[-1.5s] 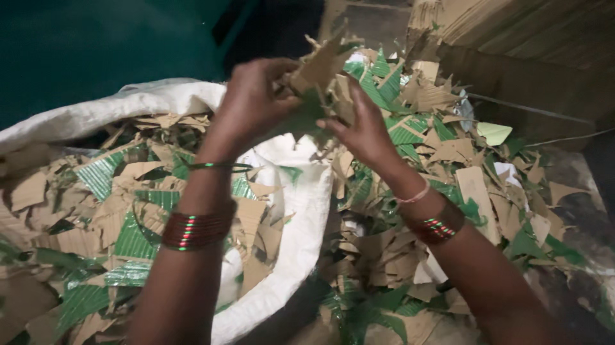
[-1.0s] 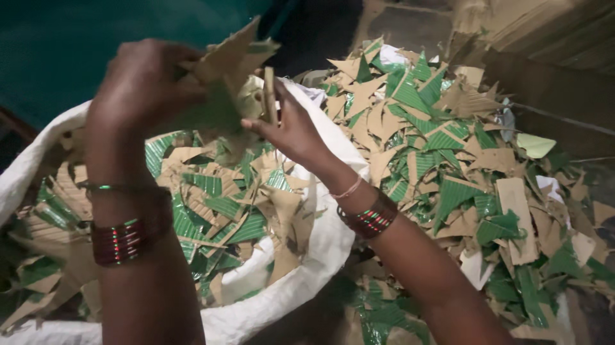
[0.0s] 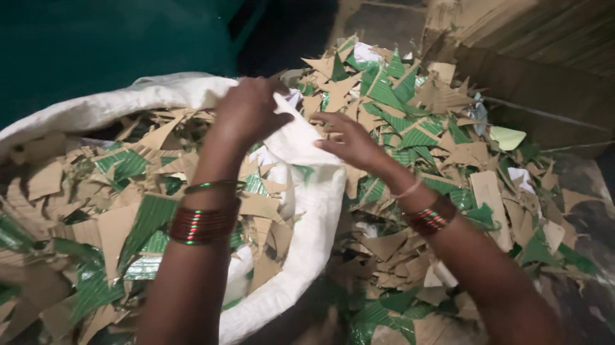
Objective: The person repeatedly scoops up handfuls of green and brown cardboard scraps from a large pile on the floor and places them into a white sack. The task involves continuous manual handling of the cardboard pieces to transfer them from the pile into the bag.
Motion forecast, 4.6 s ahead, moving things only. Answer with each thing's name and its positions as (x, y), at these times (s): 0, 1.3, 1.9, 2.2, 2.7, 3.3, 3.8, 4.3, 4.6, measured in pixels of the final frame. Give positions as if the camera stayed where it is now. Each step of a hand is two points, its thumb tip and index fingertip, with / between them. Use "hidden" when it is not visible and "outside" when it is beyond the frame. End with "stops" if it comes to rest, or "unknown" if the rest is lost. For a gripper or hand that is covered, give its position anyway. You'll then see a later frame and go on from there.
bunch of rectangular cardboard and green scraps: (479, 206) (450, 205) (455, 217) (451, 218) (455, 212) (458, 184) (387, 135) (247, 120) (159, 167)
left hand: (289, 122)/(284, 96) (431, 195)/(417, 168) (418, 208)/(415, 176) (424, 212)/(418, 175) (428, 207)/(415, 181) (442, 177)/(430, 149) (377, 121)/(362, 93) (225, 90)/(209, 63) (116, 117)/(95, 97)
right hand: (315, 145)/(312, 117) (449, 172)/(462, 159) (493, 220)/(495, 198) (477, 228)/(483, 202) (471, 210)/(473, 197) (479, 176)/(480, 166) (420, 129)/(410, 116) (266, 119)/(265, 108) (197, 167)/(210, 118)

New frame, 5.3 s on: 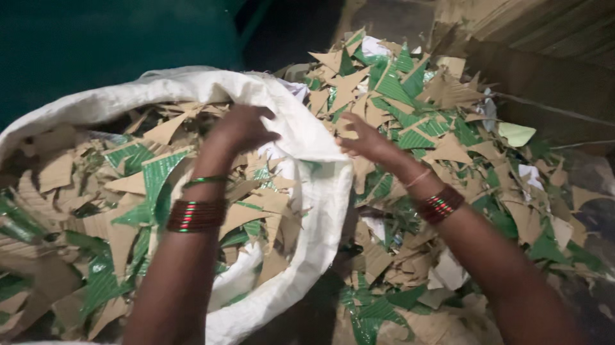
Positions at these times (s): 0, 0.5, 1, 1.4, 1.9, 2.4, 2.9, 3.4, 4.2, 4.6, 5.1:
handful of mostly brown cardboard scraps: hidden (438, 162) (441, 165) (439, 164) (442, 170) (440, 171) (445, 169) (436, 131) (230, 105) hidden hidden
left hand: (279, 139)/(274, 120) (390, 173)/(382, 153) (435, 177)/(411, 147) (437, 181)/(416, 149) (429, 183)/(420, 156) (426, 205)/(434, 154) (434, 166)/(443, 143) (420, 133)/(425, 107) (218, 94)/(220, 76) (199, 121)/(200, 94) (329, 165)/(332, 145)
right hand: (337, 140)/(342, 112) (467, 141)/(478, 130) (470, 158)/(475, 156) (443, 160)/(447, 146) (462, 186)/(466, 147) (441, 211)/(452, 161) (455, 176)/(454, 150) (447, 144)/(450, 119) (250, 121)/(239, 92) (279, 129)/(274, 106) (404, 136)/(418, 105)

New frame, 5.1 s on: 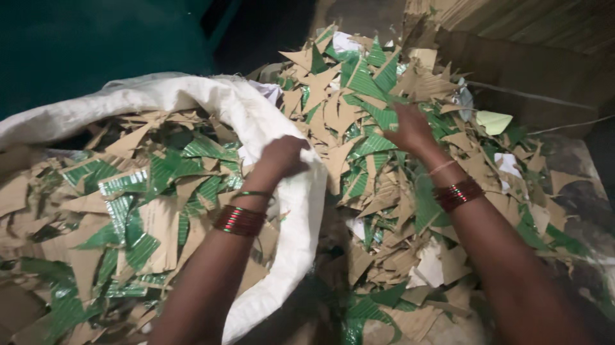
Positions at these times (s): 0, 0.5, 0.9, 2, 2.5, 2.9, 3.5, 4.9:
handful of mostly green cardboard scraps: (377, 134) (387, 132) (383, 131) (391, 107) (420, 73) (359, 47) (147, 74) hidden
left hand: (306, 170)/(307, 148) (357, 144)/(326, 119) (370, 156)/(353, 128) (386, 135)/(382, 117) (402, 103)/(402, 86) (344, 81)/(338, 65) (145, 111)/(126, 82) (297, 223)/(302, 221)
right hand: (381, 133)/(392, 100) (411, 137)/(435, 122) (396, 131)/(414, 115) (399, 128)/(411, 110) (422, 101)/(436, 77) (366, 84)/(379, 61) (167, 117)/(162, 90) (320, 242)/(322, 239)

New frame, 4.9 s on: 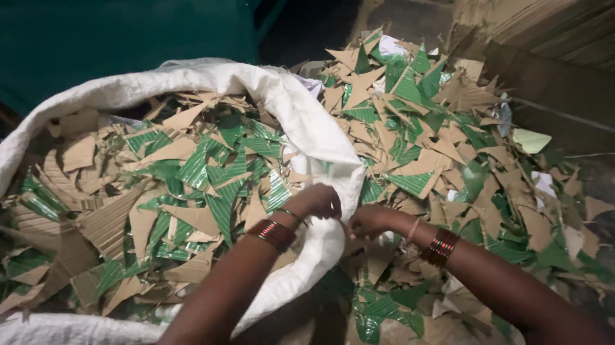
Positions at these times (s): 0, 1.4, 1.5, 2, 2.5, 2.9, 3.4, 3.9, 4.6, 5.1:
handful of pointed green and brown scraps: hidden (416, 99) (416, 99) (416, 99) (422, 100) (419, 100) (431, 96) (472, 103) (434, 61) (279, 67)
left hand: (332, 215)/(337, 214) (396, 165)/(390, 145) (401, 159)/(389, 138) (400, 113)/(380, 96) (407, 97)/(376, 81) (424, 120)/(406, 90) (426, 120)/(430, 84) (462, 129)/(476, 85) (424, 100)/(437, 37) (269, 96)/(268, 38)
right hand: (353, 236)/(354, 234) (450, 142)/(453, 131) (462, 138)/(475, 125) (459, 135)/(491, 114) (461, 109)/(479, 104) (438, 105)/(449, 94) (430, 129)/(447, 101) (453, 142)/(475, 112) (421, 115)/(446, 71) (287, 137)/(303, 76)

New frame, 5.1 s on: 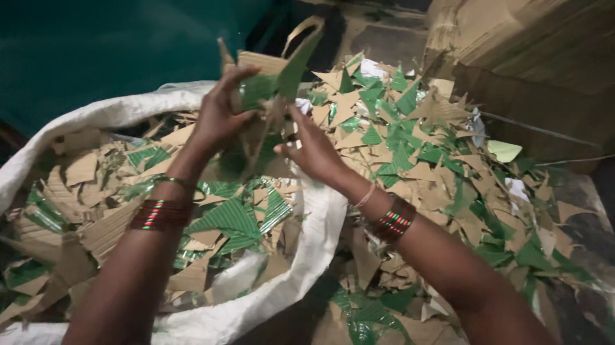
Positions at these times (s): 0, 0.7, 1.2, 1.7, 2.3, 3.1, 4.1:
clump of green and brown cardboard scraps: (245, 216) (247, 199) (170, 192) (138, 180) (160, 182) (160, 182) hidden
left hand: (258, 115)/(256, 67) (270, 212)/(271, 171) (222, 217)/(230, 190) (167, 205)/(160, 165) (203, 224)/(203, 186) (388, 200)/(388, 199) (401, 230)/(375, 206)
right hand: (275, 151)/(288, 98) (297, 213)/(296, 187) (300, 224)/(300, 196) (321, 214)/(321, 187) (332, 226)/(331, 207) (434, 224)/(443, 217) (413, 229)/(420, 211)

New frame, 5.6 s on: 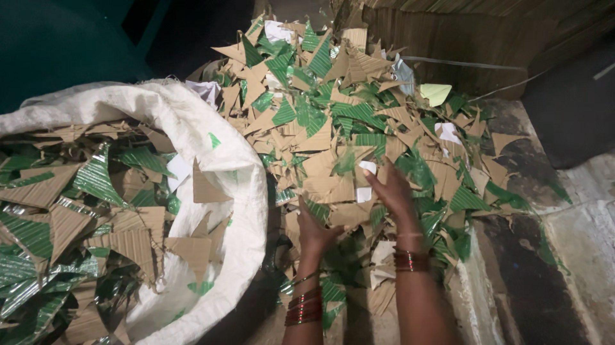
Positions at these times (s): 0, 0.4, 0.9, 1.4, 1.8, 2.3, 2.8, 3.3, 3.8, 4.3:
handful of brown, green and white scraps: (332, 187) (321, 180) (328, 172) (276, 157) (95, 195) (80, 222) stops
handful of green and brown cardboard scraps: hidden hidden hidden hidden hidden hidden (278, 185) (288, 182) (293, 179) (304, 177)
left hand: (344, 229)/(297, 197) (334, 217)/(289, 196) (335, 211)/(301, 177) (275, 209)/(235, 168) (96, 230)/(31, 232) (145, 231)/(94, 222) (269, 223)/(254, 207) (286, 228)/(277, 216) (302, 221)/(269, 204) (291, 196)/(271, 187)
right hand: (365, 174)/(387, 156) (323, 195)/(344, 159) (335, 195)/(349, 188) (277, 192)/(290, 173) (71, 229)/(73, 163) (230, 201)/(234, 177) (266, 168)/(283, 128) (284, 154)/(294, 120) (312, 153)/(302, 135) (336, 198)/(325, 176)

